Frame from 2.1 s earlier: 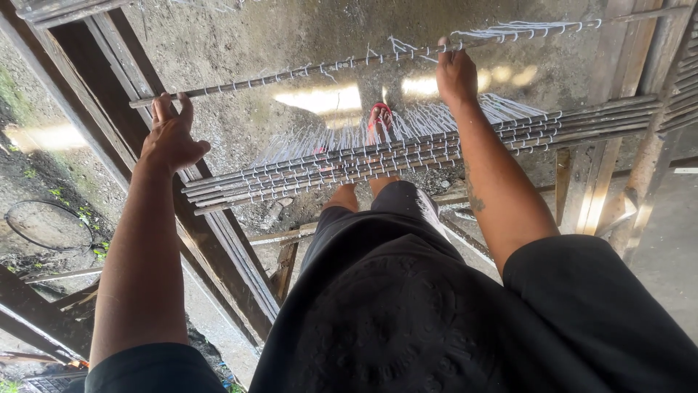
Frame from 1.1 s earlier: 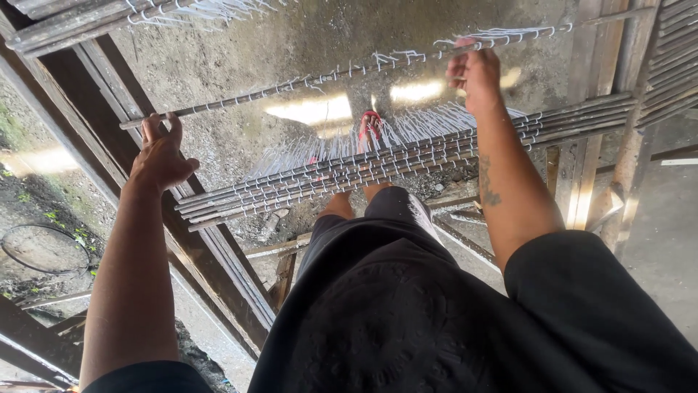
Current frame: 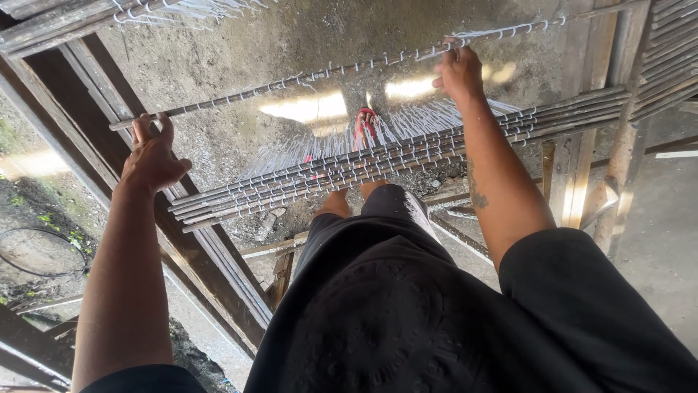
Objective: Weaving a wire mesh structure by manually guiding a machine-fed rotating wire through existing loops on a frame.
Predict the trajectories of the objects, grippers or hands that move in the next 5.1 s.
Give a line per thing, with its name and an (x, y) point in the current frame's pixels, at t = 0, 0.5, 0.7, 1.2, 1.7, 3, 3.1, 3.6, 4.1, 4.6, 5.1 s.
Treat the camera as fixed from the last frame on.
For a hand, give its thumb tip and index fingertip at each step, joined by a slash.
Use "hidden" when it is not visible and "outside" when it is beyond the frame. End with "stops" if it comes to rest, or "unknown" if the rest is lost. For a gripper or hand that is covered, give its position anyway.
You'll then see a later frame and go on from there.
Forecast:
thin rod with hanging white strings: (371, 64) (367, 60) (366, 62) (364, 64) (365, 62) (359, 64) (358, 62) (356, 64) (354, 58) (367, 125) hidden
left hand: (189, 165)/(163, 112) (190, 163)/(163, 111) (189, 163)/(164, 112) (188, 164)/(164, 112) (189, 165)/(164, 112) (186, 165)/(163, 113) (186, 165)/(163, 112) (187, 165)/(164, 113) (184, 165)/(162, 112) (208, 200)/(195, 161) (274, 265)/(265, 253)
right hand: (451, 49)/(447, 54) (495, 42)/(481, 44) (481, 51)/(474, 62) (479, 50)/(473, 59) (492, 53)/(498, 41) (539, 25)/(554, 6) (528, 29)/(517, 33) (519, 43)/(527, 29) (559, 39)/(544, 3) (555, 111)/(554, 75) (469, 179)/(477, 160)

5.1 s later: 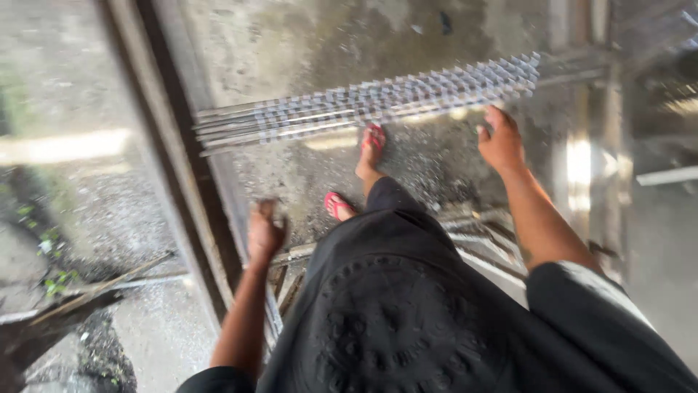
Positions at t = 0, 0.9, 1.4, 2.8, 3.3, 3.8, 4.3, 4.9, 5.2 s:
bundle of rods with white strings: (387, 100) (393, 78) (386, 38) (360, 18) stops
thin rod with hanging white strings: hidden hidden hidden outside (365, 10) outside outside outside outside
left hand: (283, 214)/(276, 198) (260, 153)/(233, 114) (241, 112)/(218, 73) (196, 11)/(193, 2) (217, 45)/(215, 32) (227, 44)/(232, 24) (226, 36)/(241, 16) (214, 41)/(231, 18) (213, 41)/(228, 20)
right hand: (481, 129)/(488, 108) (460, 93)/(472, 69) (458, 63)/(466, 35) (419, 97)/(422, 90) (356, 60)/(353, 49) (274, 49)/(265, 31) (264, 52)/(257, 15) (252, 43)/(243, 13) (260, 47)/(254, 13)

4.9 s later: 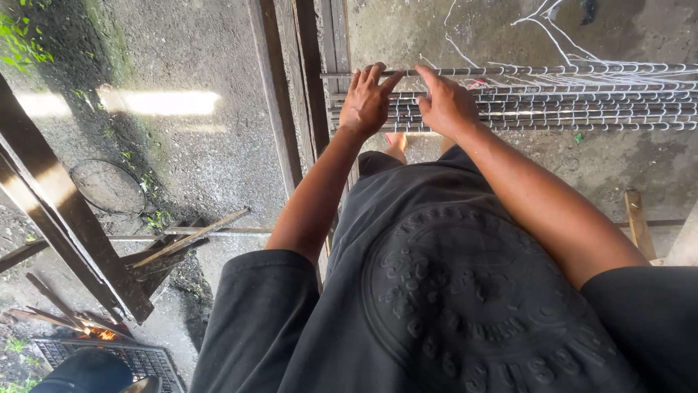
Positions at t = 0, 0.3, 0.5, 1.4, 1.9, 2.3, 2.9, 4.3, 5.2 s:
left hand: (382, 91)/(403, 69) (381, 90)/(399, 69) (378, 93)/(402, 67) (378, 94)/(402, 71) (378, 94)/(402, 71) (378, 93)/(391, 70) (366, 104)/(390, 71) (368, 112)/(382, 73) (365, 112)/(382, 71)
right hand: (421, 98)/(418, 64) (427, 101)/(428, 64) (442, 90)/(457, 61) (435, 94)/(439, 60) (430, 99)/(425, 67) (458, 87)/(475, 62) (460, 88)/(467, 58) (497, 81)/(514, 55) (489, 91)/(495, 63)

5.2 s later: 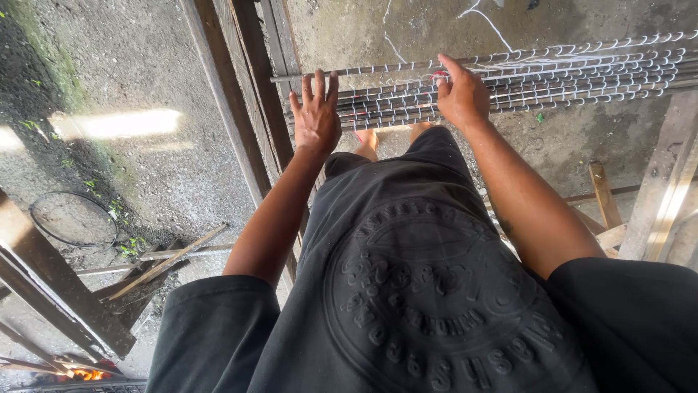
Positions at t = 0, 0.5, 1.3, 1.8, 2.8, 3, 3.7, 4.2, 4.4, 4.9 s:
left hand: (322, 115)/(334, 72) (321, 118)/(333, 74) (319, 119)/(333, 75) (325, 117)/(334, 75) (325, 115)/(333, 75) (327, 115)/(333, 75) (339, 119)/(337, 76) (338, 124)/(339, 76) stops
right hand: (440, 82)/(443, 54) (436, 82)/(437, 51) (481, 69)/(502, 47) (487, 77)/(494, 48) (479, 76)/(478, 47) (491, 71)/(495, 41) (523, 64)/(539, 40) (535, 69)/(543, 46) (527, 70)/(533, 40) (517, 72)/(519, 44)

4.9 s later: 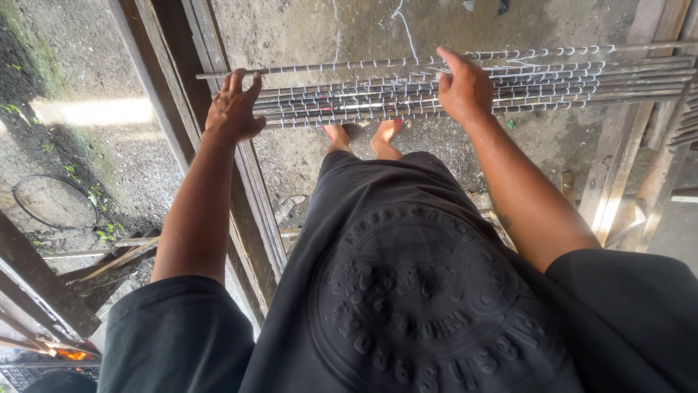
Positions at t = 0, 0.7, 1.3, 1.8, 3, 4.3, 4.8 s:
right hand: (442, 74)/(441, 46) (459, 75)/(468, 45) (467, 75)/(467, 48) (473, 72)/(478, 42) (510, 69)/(517, 43) (535, 68)/(543, 39) (536, 76)/(542, 46)

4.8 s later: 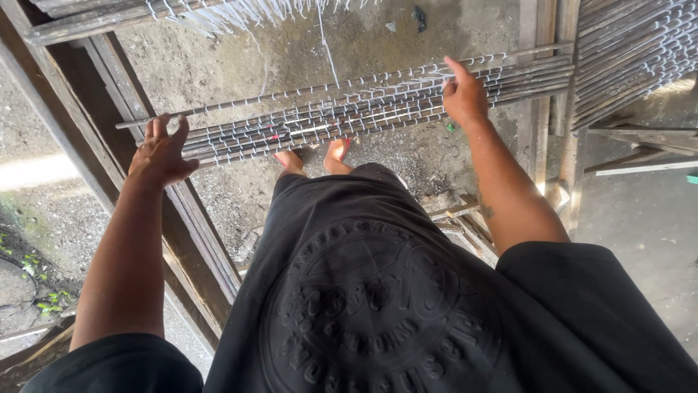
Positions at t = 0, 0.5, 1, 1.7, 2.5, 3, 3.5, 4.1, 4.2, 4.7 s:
thin rod with hanging white strings: (347, 83) (344, 83) (345, 83) (343, 83) (345, 83) (346, 94) (352, 98) hidden hidden hidden
thin rod with hanging white strings: hidden hidden hidden hidden hidden hidden hidden outside outside (331, 50)
left hand: (197, 165)/(185, 115) (196, 166)/(185, 115) (196, 165)/(185, 116) (195, 165)/(186, 116) (196, 164)/(185, 116) (187, 159)/(189, 127) (176, 122)/(174, 100) (132, 40)/(118, 6) (123, 38)/(117, 12) (144, 67)/(141, 64)
right hand: (449, 84)/(449, 58) (465, 76)/(466, 49) (468, 74)/(473, 47) (490, 74)/(492, 45) (507, 79)/(502, 48) (505, 77)/(498, 54) (403, 49)/(393, 27) (321, 58)/(317, 58) (311, 15)/(313, 17) (351, 40)/(346, 28)

